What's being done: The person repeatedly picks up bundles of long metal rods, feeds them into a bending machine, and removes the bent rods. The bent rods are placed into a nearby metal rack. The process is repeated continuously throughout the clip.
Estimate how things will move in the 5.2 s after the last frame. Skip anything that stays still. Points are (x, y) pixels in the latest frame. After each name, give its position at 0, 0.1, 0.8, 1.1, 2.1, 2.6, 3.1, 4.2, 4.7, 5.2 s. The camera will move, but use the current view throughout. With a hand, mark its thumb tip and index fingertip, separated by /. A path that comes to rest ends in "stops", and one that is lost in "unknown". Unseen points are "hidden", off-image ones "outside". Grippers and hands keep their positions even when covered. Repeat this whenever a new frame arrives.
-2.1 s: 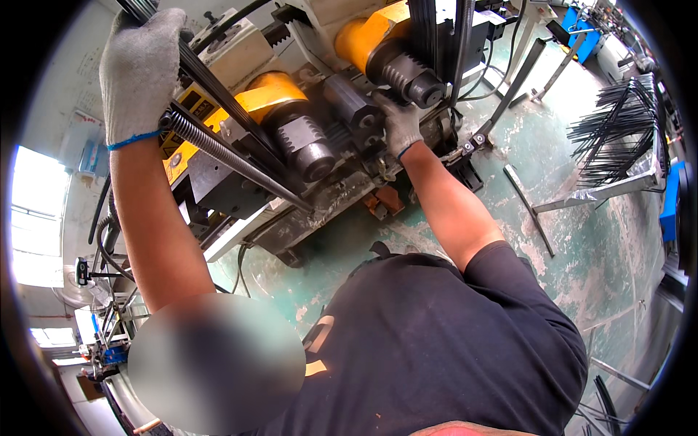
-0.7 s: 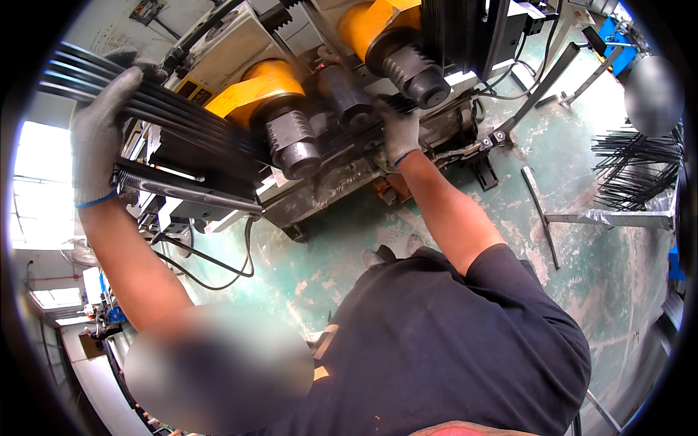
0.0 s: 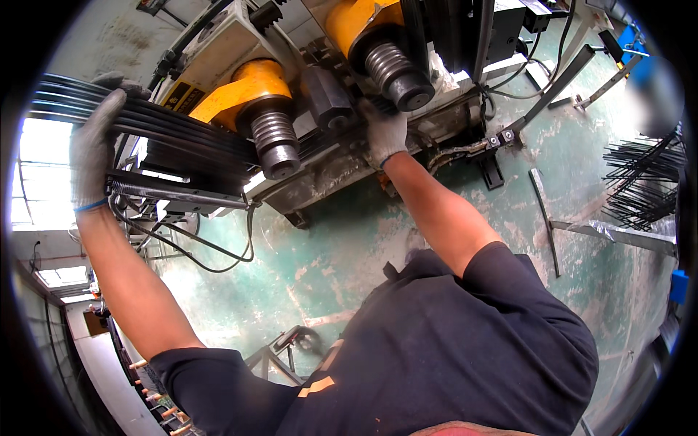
bundle of black metal rods: (333, 135) (329, 142) (616, 289) (667, 285) hidden hidden hidden hidden hidden hidden
bundle of black metal rods: hidden hidden hidden hidden hidden hidden outside outside outside (299, 433)
left hand: (113, 102)/(123, 95) (108, 107)/(118, 98) (355, 291)/(370, 283) (501, 277)/(509, 270) (445, 361)/(443, 356) (387, 418)/(384, 414) (366, 429)/(363, 425) outside outside outside
right hand: (360, 104)/(369, 98) (359, 105)/(366, 98) (632, 253)/(627, 253) unknown

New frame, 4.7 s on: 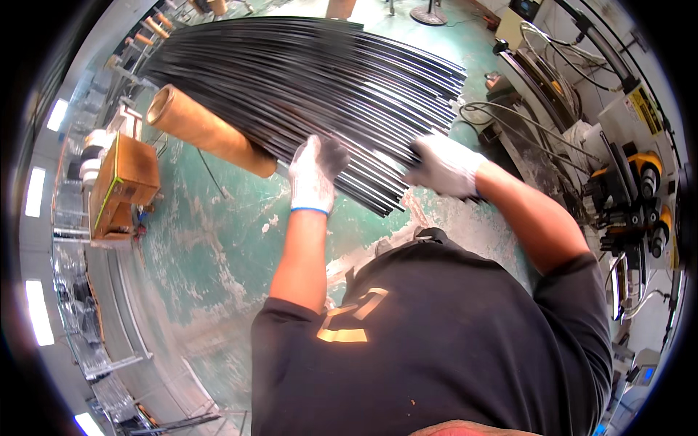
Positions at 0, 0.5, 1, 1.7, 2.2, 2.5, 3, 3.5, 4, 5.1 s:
bundle of black metal rods: (322, 133) (421, 163) (577, 187) (621, 180) (625, 185) (623, 197) (621, 193) (615, 191) (611, 152) (587, 161)
left hand: (311, 138)/(323, 139) (351, 100)/(361, 99) (565, 106)/(564, 105) (573, 64)/(575, 73) (595, 107)/(597, 114) (570, 69)/(574, 75) (585, 97)/(590, 104) (587, 93)/(589, 100) (551, 49)/(558, 59) (482, 1)/(484, 4)
right hand: (410, 180)/(423, 167) (588, 307)/(593, 294) (596, 283)/(596, 266) (639, 255)/(636, 252) (638, 228)/(637, 226) (634, 234)/(633, 235) (636, 238)/(628, 238) (608, 255)/(607, 253) (580, 253)/(576, 252) (556, 230)/(551, 231)

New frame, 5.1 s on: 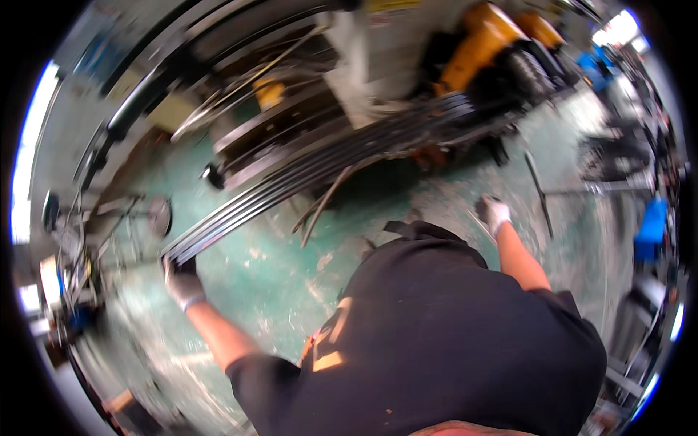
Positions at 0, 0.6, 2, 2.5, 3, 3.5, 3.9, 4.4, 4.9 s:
bundle of black metal rods: (420, 122) (465, 122) (517, 85) (526, 85) (531, 88) (516, 91) stops
left hand: (167, 256)/(169, 246) (202, 263)/(212, 250) (329, 158)/(342, 134) (308, 111)/(281, 119) outside unknown
right hand: (485, 197)/(483, 201) (480, 167)/(477, 177) (551, 85)/(542, 83) (546, 72)/(541, 71) stops

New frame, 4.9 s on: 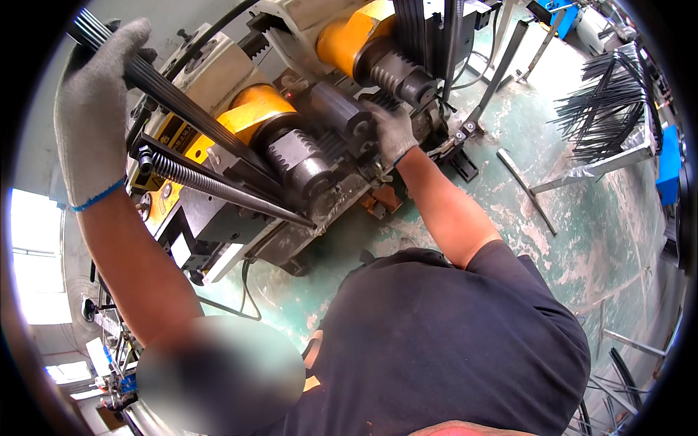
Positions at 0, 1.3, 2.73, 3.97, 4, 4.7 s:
bundle of black metal rods: (349, 153) (360, 144) (658, 184) hidden hidden hidden
left hand: (145, 42)/(137, 43) (100, 110)/(107, 107) (512, 239)/(516, 230) (467, 407)/(463, 405) (464, 415)/(460, 413) outside
right hand: (369, 101)/(367, 101) (365, 118)/(364, 116) (652, 161)/(656, 161) outside outside outside

